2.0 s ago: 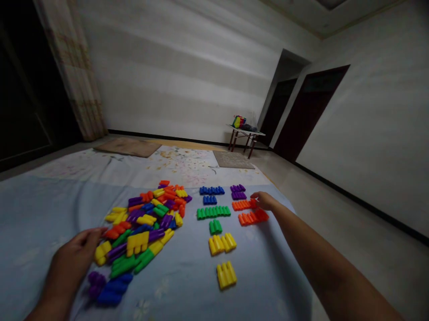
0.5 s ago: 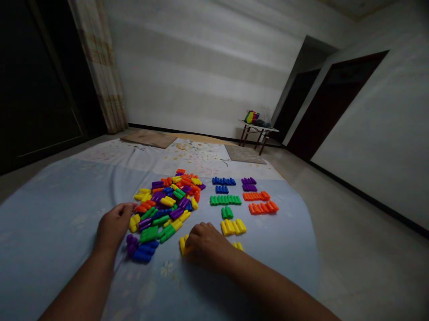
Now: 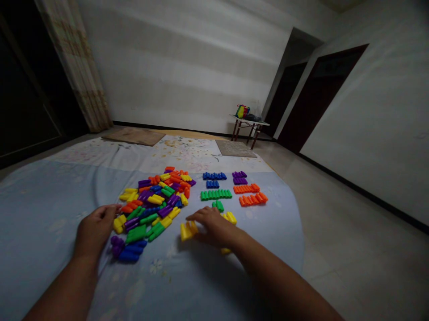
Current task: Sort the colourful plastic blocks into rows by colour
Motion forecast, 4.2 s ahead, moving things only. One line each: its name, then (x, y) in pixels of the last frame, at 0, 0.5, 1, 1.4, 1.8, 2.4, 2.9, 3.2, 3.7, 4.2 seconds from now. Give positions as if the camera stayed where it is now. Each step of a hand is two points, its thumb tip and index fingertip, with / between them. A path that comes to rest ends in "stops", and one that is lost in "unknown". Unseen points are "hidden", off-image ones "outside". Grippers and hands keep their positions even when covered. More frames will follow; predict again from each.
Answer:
yellow three-prong block: (189, 231) (214, 247) (213, 248) (213, 248) (216, 242) (215, 243) stops
green two-prong block: (156, 232) (156, 232) (156, 232) (156, 232) (156, 232) (156, 232) (153, 237) (158, 237) stops
yellow three-prong block: (166, 222) (166, 222) (166, 222) (166, 222) (166, 222) (166, 222) (169, 229) (170, 233) (173, 240) (170, 242)
left hand: (116, 208)/(120, 208) (116, 208)/(119, 208) (117, 208)/(120, 207) (117, 208)/(120, 207) (116, 208)/(120, 208) (116, 208)/(120, 209) (116, 208)/(121, 209) (116, 209)/(122, 209) (115, 209)/(122, 209) (129, 206)/(132, 203)
right hand: (196, 238)/(187, 221) (220, 258)/(210, 239) (223, 259)/(212, 238) (222, 259)/(214, 240) (224, 248)/(217, 237) (185, 236)/(179, 231) (158, 238)/(151, 234) (155, 246)/(159, 234) (179, 237)/(166, 232) (164, 254)/(163, 231)

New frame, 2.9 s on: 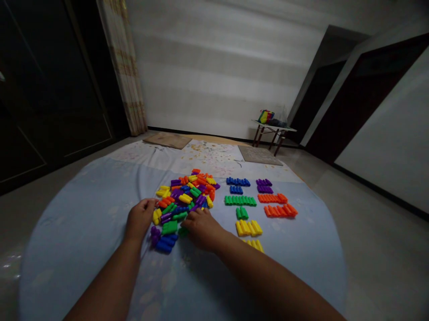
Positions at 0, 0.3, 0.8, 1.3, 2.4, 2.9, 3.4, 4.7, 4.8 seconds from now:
green two-prong block: (183, 231) (187, 232) (189, 235) (188, 234) hidden (207, 204) (254, 208) (251, 197) (251, 197)
yellow three-prong block: (196, 226) (197, 231) (199, 238) (197, 238) (202, 224) stops
left hand: (155, 200)/(158, 202) (155, 201)/(158, 202) (155, 201)/(159, 202) (166, 200)/(167, 198) (187, 212)/(189, 200) (190, 215)/(191, 201) (158, 196)/(159, 195) (149, 198)/(151, 198) (149, 198)/(151, 199)
right hand: (188, 232)/(182, 228) (186, 239)/(189, 229) (206, 236)/(194, 228) (194, 249)/(192, 227) (204, 220)/(202, 204) (208, 212)/(205, 200) (254, 211)/(255, 206) (252, 198)/(255, 197) (252, 199)/(254, 197)

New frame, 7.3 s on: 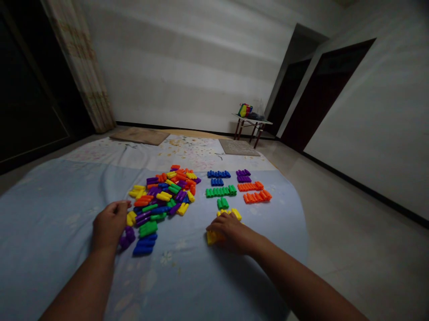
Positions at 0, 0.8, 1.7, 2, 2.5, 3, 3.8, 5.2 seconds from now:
green three-prong block: (147, 229) (146, 229) (174, 238) (174, 238) (177, 235) (177, 231) (224, 187) (225, 189)
left hand: (127, 203)/(130, 203) (127, 203)/(131, 204) (133, 199)/(135, 198) (168, 207)/(166, 203) (184, 245)/(180, 228) (176, 238)/(177, 222) (220, 192)/(223, 182) (183, 188)/(177, 181)
right hand: (217, 246)/(206, 233) (153, 233)/(148, 229) (222, 206)/(218, 203) (243, 201)/(239, 199) (244, 204)/(239, 202) stops

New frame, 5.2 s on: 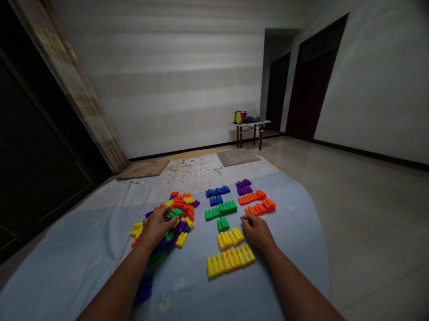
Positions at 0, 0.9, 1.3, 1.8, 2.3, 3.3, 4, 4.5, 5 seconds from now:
green three-prong block: (176, 213) (214, 225) (219, 223) stops
orange three-prong block: hidden hidden hidden hidden hidden (174, 222) (181, 221) (190, 243) (196, 240)
left hand: (179, 217)/(174, 210) (211, 231)/(211, 221) (217, 232)/(216, 221) (184, 220)/(183, 216) (181, 221)/(182, 217) (171, 225)/(173, 218) (181, 224)/(181, 219) (184, 236)/(194, 230) (197, 245)/(195, 237)

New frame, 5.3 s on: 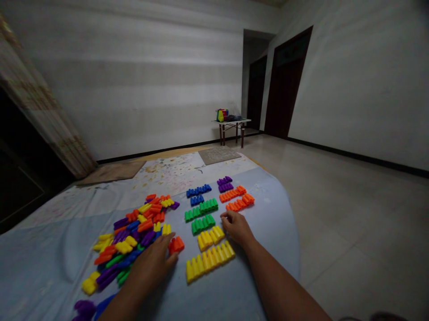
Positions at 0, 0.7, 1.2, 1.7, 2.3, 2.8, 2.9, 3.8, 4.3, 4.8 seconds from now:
orange three-prong block: (176, 245) (183, 243) (180, 243) (222, 201) (240, 201) (239, 202) (239, 202) (237, 205) stops
orange three-prong block: hidden (144, 227) (144, 227) (144, 227) (144, 227) (144, 227) (144, 227) (145, 228) (173, 238) (177, 236)
left hand: (175, 252)/(175, 236) (175, 241)/(177, 234) (169, 244)/(175, 237) (170, 243)/(175, 236) (172, 242)/(176, 237) (175, 246)/(180, 245) (176, 250)/(180, 255) (177, 257)/(182, 258) stops
right hand: (224, 219)/(221, 219) (219, 222)/(215, 220) (177, 250)/(172, 238) (221, 207)/(215, 196) (245, 203)/(234, 197) (225, 205)/(218, 202) (217, 214)/(210, 213) (151, 229)/(148, 225) (179, 231)/(179, 224) (183, 240)/(171, 236)

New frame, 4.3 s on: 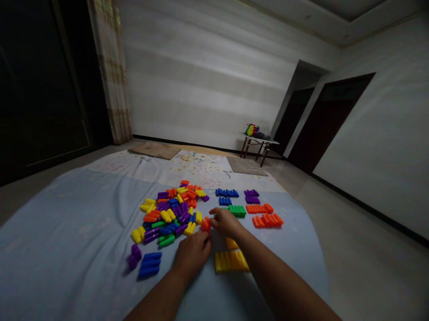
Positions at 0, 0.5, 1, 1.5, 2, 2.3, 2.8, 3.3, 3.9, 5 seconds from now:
orange three-prong block: (206, 224) (211, 223) (253, 210) (260, 217) stops
yellow two-prong block: (190, 228) (190, 228) (190, 228) (190, 228) (190, 228) (190, 228) (190, 228) (189, 229) (194, 224) (217, 218)
right hand: (212, 220)/(210, 214) (213, 230)/(203, 221) (252, 216)/(245, 204) (263, 220)/(254, 211) (261, 220)/(252, 212) (262, 219)/(252, 212) (220, 226)/(213, 220) (189, 235)/(193, 230) (198, 229)/(197, 226) (216, 223)/(212, 215)

